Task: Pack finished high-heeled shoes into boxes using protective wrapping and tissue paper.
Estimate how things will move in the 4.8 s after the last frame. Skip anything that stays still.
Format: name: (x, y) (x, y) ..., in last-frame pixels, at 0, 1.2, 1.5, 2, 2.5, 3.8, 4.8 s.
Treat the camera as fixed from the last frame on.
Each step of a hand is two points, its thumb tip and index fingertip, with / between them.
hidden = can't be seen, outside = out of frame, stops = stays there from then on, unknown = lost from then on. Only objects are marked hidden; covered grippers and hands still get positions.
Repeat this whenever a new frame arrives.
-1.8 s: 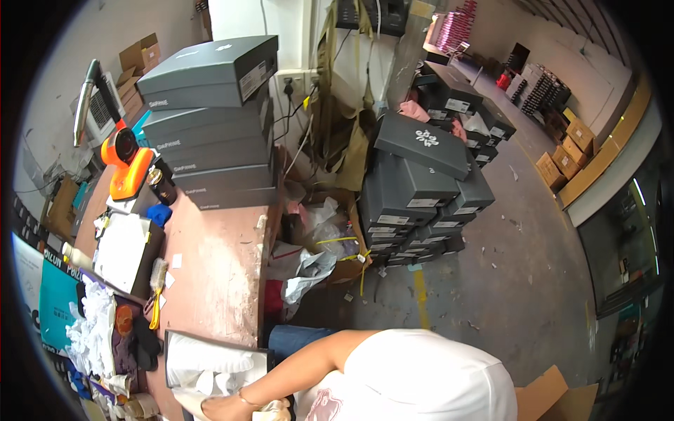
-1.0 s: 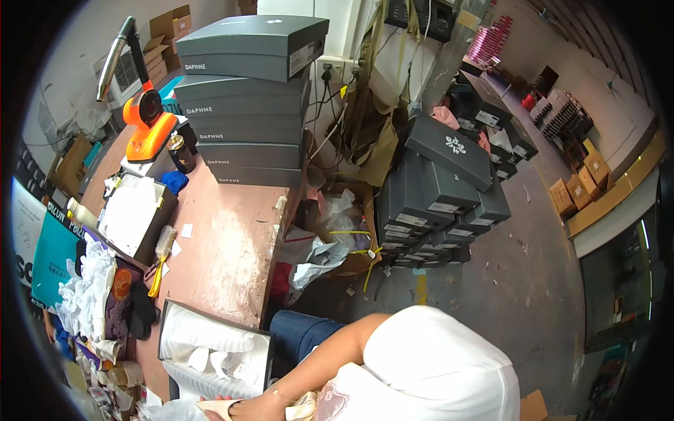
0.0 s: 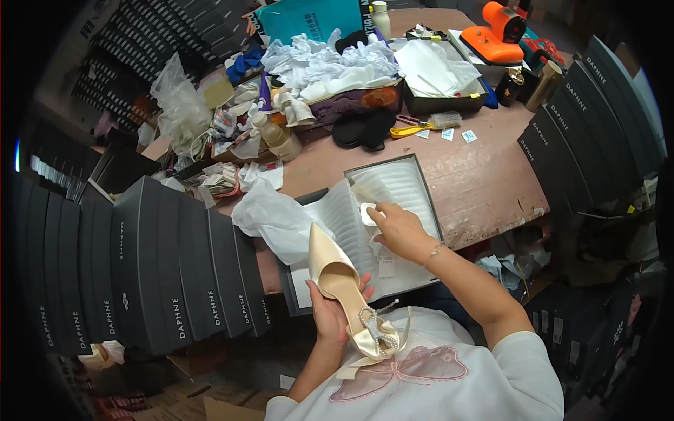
cream satin high-heeled shoe: (350, 297) (351, 291) (348, 295) (341, 295) (346, 298) (305, 244) (300, 259)
ribbed white foam wrapping sheet: (369, 216) (369, 216) (369, 216) (369, 216) (369, 216) (378, 214) (427, 208)
white toe insert: (369, 214) (348, 297) (343, 286) (333, 271) (333, 278) hidden hidden
left hand: (307, 280)/(342, 264) (318, 280)/(357, 270) (312, 282)/(348, 266) (335, 277)/(357, 272) (328, 286)/(357, 282) (324, 221)/(299, 200) (370, 244)/(388, 233)
right hand: (377, 233)/(375, 220) (362, 319)/(355, 310) (362, 307)/(350, 297) (391, 236)/(385, 228) (378, 262)/(361, 234) (411, 229)/(414, 217) (406, 196)/(400, 196)

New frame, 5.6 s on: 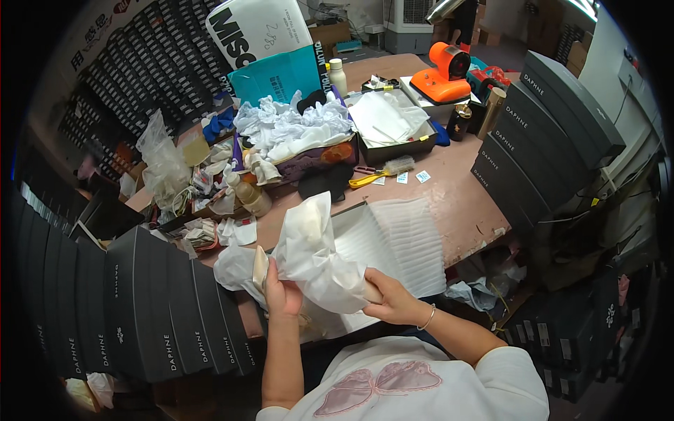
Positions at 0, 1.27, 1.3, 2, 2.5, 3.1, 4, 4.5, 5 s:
cream satin high-heeled shoe: (332, 263) (347, 307) (346, 308) (335, 315) (331, 310) (337, 315) (326, 318) (329, 318) (339, 316)
translucent white shoe bag: (319, 256) (346, 265) stops
white toe insert: hidden hidden hidden hidden (320, 287) (325, 293) (360, 261) stops
clear plastic shoe support: hidden (327, 293) (327, 294) (328, 289) (343, 249) stops
left hand: (269, 257)/(283, 246) (321, 299)/(331, 288) (323, 301)/(326, 290) (296, 306)/(304, 291) (294, 306)/(301, 289) (299, 310)/(325, 297) (283, 289)/(299, 277) (288, 293)/(298, 278) (312, 298)/(317, 279)
right hand: (366, 308)/(358, 278) (344, 304)/(337, 283) (339, 304)/(335, 284) (345, 302)/(341, 282) (335, 298)/(331, 290) (332, 305)/(333, 299) (305, 336)/(310, 317) (304, 338)/(307, 311) (322, 355)/(320, 315)

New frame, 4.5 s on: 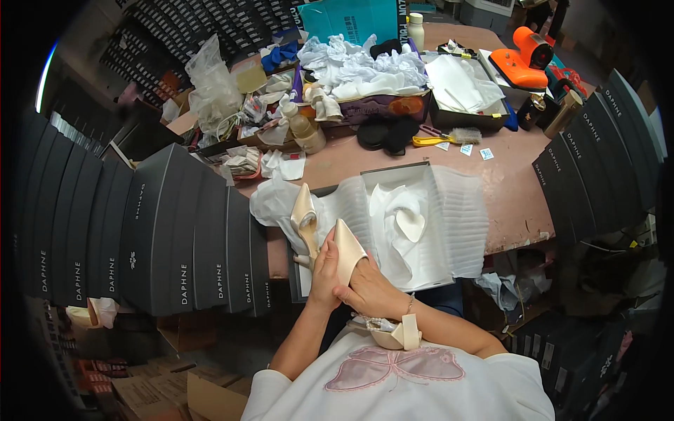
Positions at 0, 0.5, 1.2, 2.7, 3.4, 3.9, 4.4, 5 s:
cream satin high-heeled shoe: (363, 276) (376, 277) (368, 280) (355, 275) (372, 263) (369, 265) (369, 271) (376, 283)
white toe insert: (410, 223) (410, 223) (410, 223) (410, 223) (408, 219) (407, 210) (360, 250) (363, 257)
left hand: (327, 241)/(340, 226) (354, 251)/(362, 232) (356, 275)/(343, 237) (330, 276)/(360, 265) (343, 254)/(371, 248) (339, 255)/(367, 249) (354, 266)/(374, 262) (355, 275)/(376, 271)
right hand: (333, 292)/(340, 263) (347, 314)/(356, 271) (346, 317)/(352, 277) (359, 292)/(353, 277) (419, 243)/(410, 224) (421, 228)/(415, 216) (402, 203)/(408, 195) (370, 249)/(364, 230)

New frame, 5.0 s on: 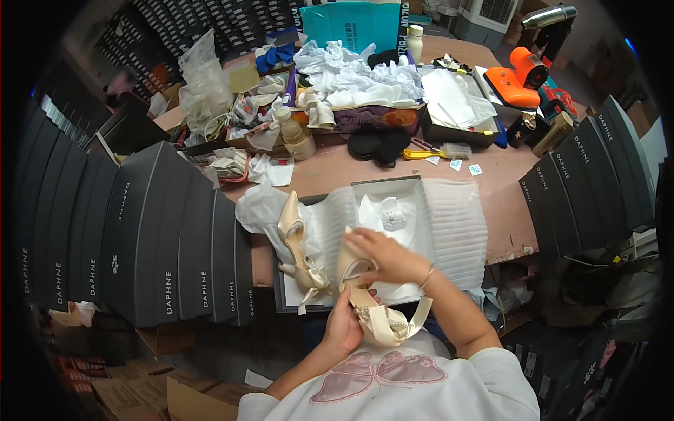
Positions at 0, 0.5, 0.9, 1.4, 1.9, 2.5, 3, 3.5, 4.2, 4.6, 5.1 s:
cream satin high-heeled shoe: (297, 250) (297, 250) (297, 250) (301, 253) (294, 230) (325, 235) (329, 240) (336, 274) (309, 213) stops
cream satin high-heeled shoe: (364, 295) (364, 284) (375, 292) (386, 261) (400, 233) (371, 229) (374, 233) (379, 266) (368, 224) (332, 295) (408, 262)
white toe insert: (353, 268) (348, 253) (366, 263) hidden hidden hidden hidden hidden hidden hidden hidden
clear plastic shoe support: (393, 219) (357, 263) (370, 268) (379, 238) (397, 213) hidden hidden hidden hidden hidden (403, 233)
left hand: (344, 286)/(365, 283) (335, 270)/(360, 264) (364, 284)/(381, 283) (292, 262)/(303, 252) (291, 244)/(297, 230) (328, 267)/(333, 257) (332, 270)/(336, 258) (323, 254)/(348, 256) (313, 252)/(307, 228) (322, 264)/(351, 267) (364, 223)/(365, 203)
right hand: (361, 261)/(356, 241) (373, 277)/(373, 270) (372, 267)/(376, 224) (389, 241)/(380, 221) (399, 254)/(387, 240) (370, 262)/(365, 257) (372, 261)/(369, 262) (382, 245)/(361, 255) (371, 258)/(364, 252) (354, 315)/(336, 300) (448, 311)/(430, 285)

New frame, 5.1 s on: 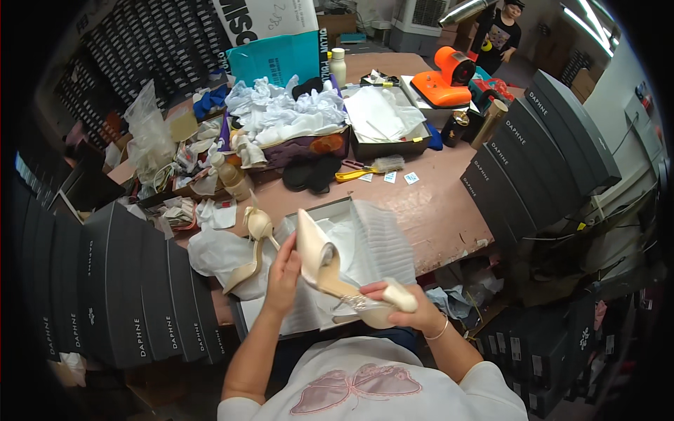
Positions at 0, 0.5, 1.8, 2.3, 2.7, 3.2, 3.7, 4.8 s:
cream satin high-heeled shoe: (342, 282) (432, 268) (354, 255) (366, 266) (262, 260) (338, 270) (333, 285) (320, 280)
translucent white shoe bag: (341, 242) (331, 240) (327, 233) (350, 263) (266, 255) (338, 268) (333, 283) (320, 280)
ribbed white foam wrapping sheet: (374, 247) (374, 247) (374, 247) (374, 247) (374, 247) (374, 247) (374, 247) (344, 260)
left hand: (295, 253)/(296, 234) (313, 177)/(315, 178) (343, 306)/(361, 287) (381, 348)/(402, 335) (251, 292)/(261, 278) (316, 290)/(310, 266) (315, 336)/(322, 339) (278, 284)/(292, 274)
right hand: (389, 321)/(369, 299) (477, 298)/(443, 274) (347, 303)/(349, 278) (349, 286)/(350, 259) (290, 336)/(275, 306) (340, 289)/(337, 272) (320, 256)/(320, 254) (332, 304)/(328, 272)

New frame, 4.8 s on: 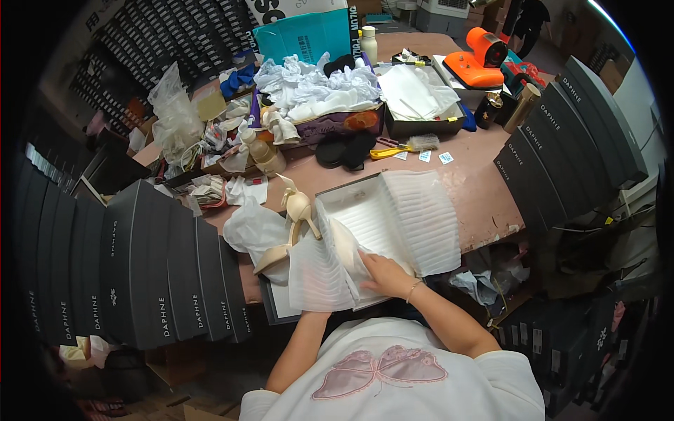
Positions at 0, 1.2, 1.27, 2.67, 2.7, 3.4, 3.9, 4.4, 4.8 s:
cream satin high-heeled shoe: (294, 226) (294, 226) (294, 226) (278, 228) (278, 228) (281, 255) (286, 243) (270, 240) (336, 290)
translucent white shoe bag: (353, 258) (388, 263) (388, 263) (388, 263) (388, 263) hidden hidden hidden hidden
ribbed white foam wrapping sheet: (379, 237) (438, 255) (430, 255) (376, 234) (375, 234) (382, 229) (398, 223) (370, 231) (370, 231)
left hand: (309, 261)/(324, 252) (288, 244)/(278, 230) (286, 238)/(275, 223) (308, 249)/(293, 225) (309, 246)/(295, 223) (294, 242)/(289, 228) (379, 251)/(372, 222) (312, 259)/(288, 247) (342, 334)/(344, 320)
right hand: (363, 283)/(360, 250) (320, 275)/(329, 218) (315, 282)/(313, 236) (380, 260)/(375, 258) (379, 261)/(374, 259) (410, 262)/(408, 247) (408, 266)/(406, 242) (354, 276)/(348, 248) (365, 259)/(345, 237)

